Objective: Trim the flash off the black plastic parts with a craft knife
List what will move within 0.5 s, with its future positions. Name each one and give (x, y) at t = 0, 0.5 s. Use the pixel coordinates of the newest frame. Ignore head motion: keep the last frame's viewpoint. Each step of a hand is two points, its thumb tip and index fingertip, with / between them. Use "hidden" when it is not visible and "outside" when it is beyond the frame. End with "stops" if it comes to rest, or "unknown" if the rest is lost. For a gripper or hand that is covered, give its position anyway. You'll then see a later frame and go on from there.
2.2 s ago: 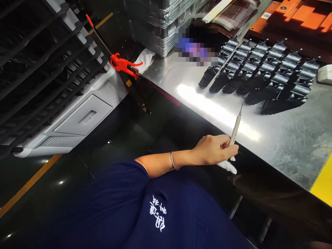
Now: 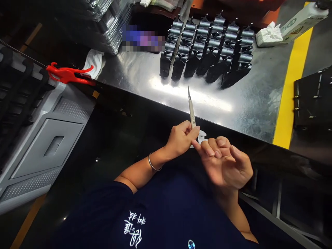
right hand: (237, 147)/(225, 149) (197, 151)/(215, 141)

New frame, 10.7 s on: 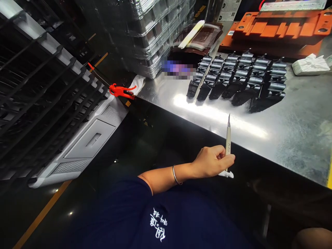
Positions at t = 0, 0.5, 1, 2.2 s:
white glove: (226, 174) (230, 175) (227, 169) (229, 166)
left hand: (235, 157)/(221, 162) (234, 157)/(220, 161) (230, 152)/(217, 158) (230, 152)/(217, 159)

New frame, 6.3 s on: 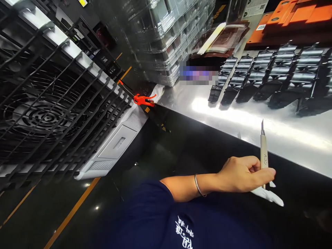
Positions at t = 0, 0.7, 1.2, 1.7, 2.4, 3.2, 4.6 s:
craft knife: (264, 151) (255, 146) (290, 133) (314, 137) stops
white glove: (267, 194) (264, 186) (264, 180) (252, 144) (255, 147) (252, 179) (243, 162)
left hand: (276, 174)/(254, 176) (269, 163)/(250, 167) (277, 159)/(261, 160) (227, 122)/(228, 128) (245, 140)/(260, 151) (251, 176)/(244, 174) (243, 158)/(243, 162)

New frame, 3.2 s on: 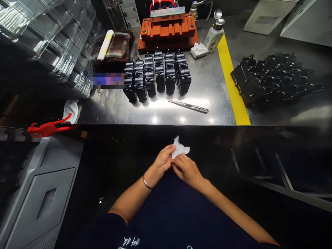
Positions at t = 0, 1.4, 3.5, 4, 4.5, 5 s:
white glove: (179, 148) (170, 140) (161, 146) hidden hidden hidden
black ribbed plastic part: hidden hidden hidden hidden (269, 86) (201, 120)
left hand: (178, 146)/(175, 147) (170, 136)/(172, 139) (169, 131)/(164, 128) (168, 135)/(166, 133) (171, 145)/(171, 143) (187, 135)/(184, 127)
right hand: (174, 163)/(171, 164) (170, 152)/(170, 158) (162, 155)/(170, 162) (180, 111)/(179, 111) (261, 90)/(270, 85) (210, 138)/(212, 137)

